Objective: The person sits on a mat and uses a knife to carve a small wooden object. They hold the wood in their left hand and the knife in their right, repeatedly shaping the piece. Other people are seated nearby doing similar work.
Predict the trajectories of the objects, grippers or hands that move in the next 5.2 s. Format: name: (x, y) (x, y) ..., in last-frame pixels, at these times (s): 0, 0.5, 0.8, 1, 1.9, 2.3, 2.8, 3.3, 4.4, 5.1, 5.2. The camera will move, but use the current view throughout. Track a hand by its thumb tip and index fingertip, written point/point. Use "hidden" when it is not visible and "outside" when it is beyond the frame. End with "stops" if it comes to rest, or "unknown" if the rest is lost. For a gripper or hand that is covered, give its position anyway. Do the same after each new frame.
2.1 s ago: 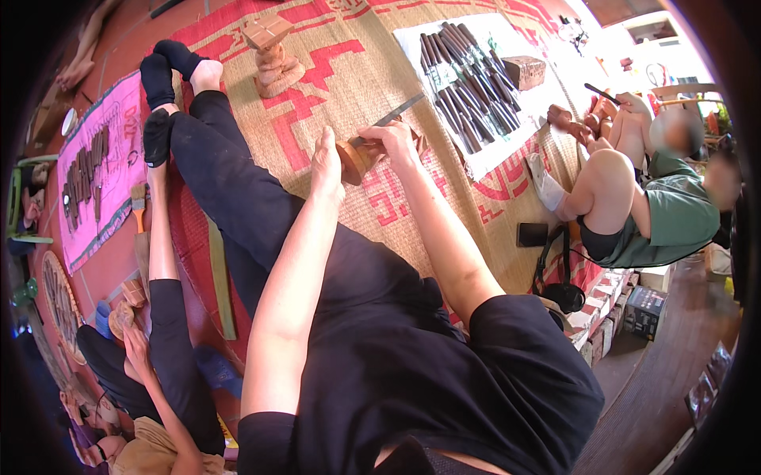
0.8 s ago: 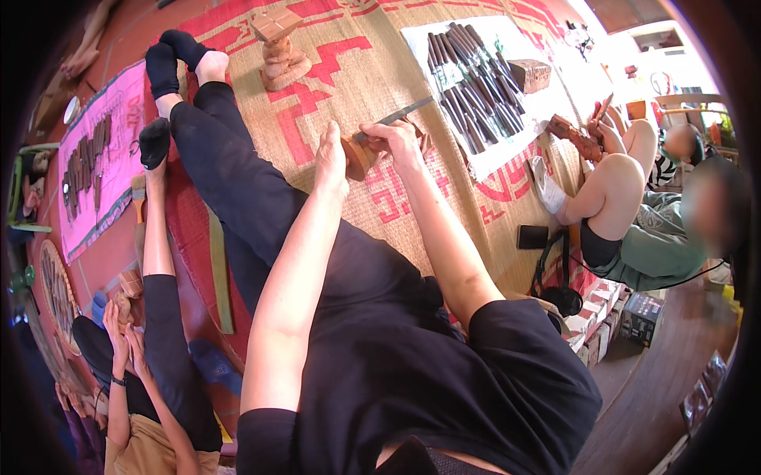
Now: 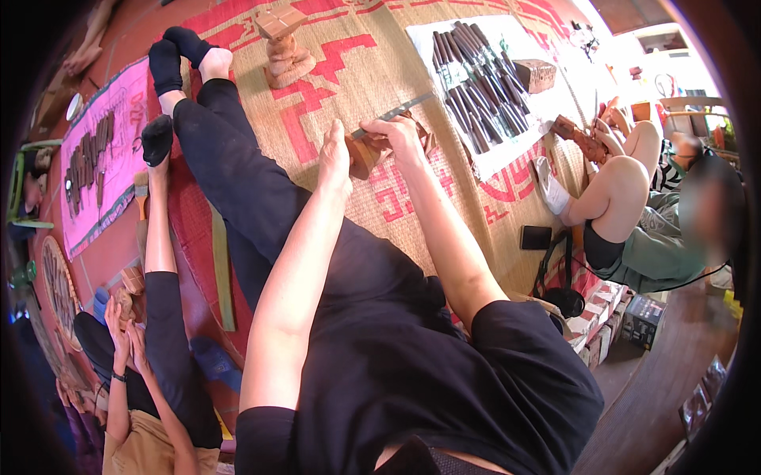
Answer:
left hand: (338, 117)/(343, 121) (337, 118)/(343, 122) (336, 119)/(343, 122) (338, 120)/(345, 123) (331, 121)/(334, 125) (332, 121)/(331, 127) (350, 147)/(347, 144) (368, 156)/(354, 144) (380, 159)/(357, 146) stops

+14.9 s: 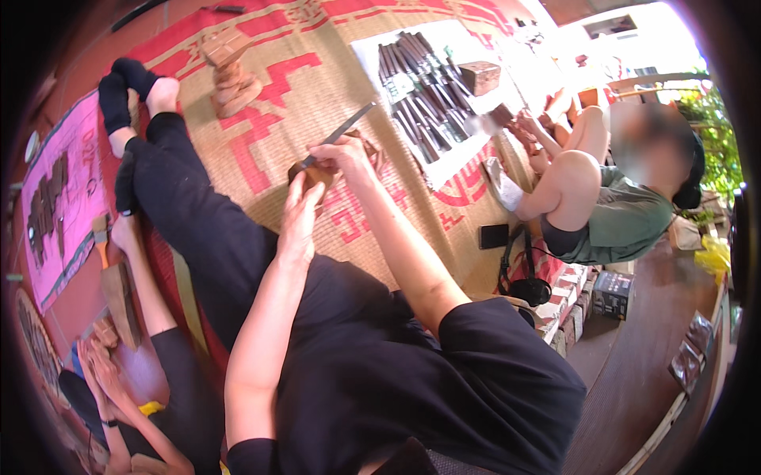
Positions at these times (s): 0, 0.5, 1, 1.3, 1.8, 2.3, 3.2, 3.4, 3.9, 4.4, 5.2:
long metal carving knife: (340, 131) (346, 131) (344, 131) (342, 127) (331, 128) (341, 126) (326, 127) (338, 124) (325, 121) (324, 123) (322, 128)
right hand: (320, 147)/(318, 146) (325, 148)/(324, 145) (323, 146)/(321, 144) (322, 144)/(324, 145) (316, 141)/(319, 142) (322, 142)/(326, 147) (314, 144)/(321, 149) (319, 140)/(326, 145) (310, 139)/(316, 144) (308, 140)/(314, 143) (303, 148)/(307, 149)

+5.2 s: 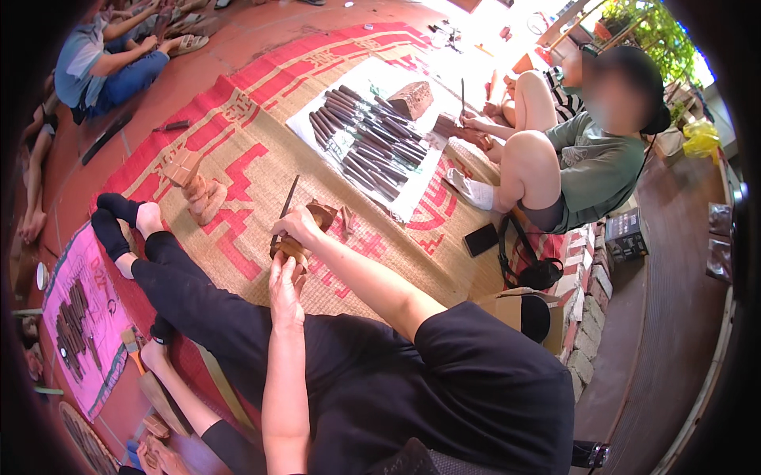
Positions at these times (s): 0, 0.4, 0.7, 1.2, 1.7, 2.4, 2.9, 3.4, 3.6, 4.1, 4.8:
long metal carving knife: (285, 208) (291, 206) (288, 204) (294, 206) (291, 206) (296, 210) (303, 206) (300, 210) (302, 208) (295, 208) (296, 204)

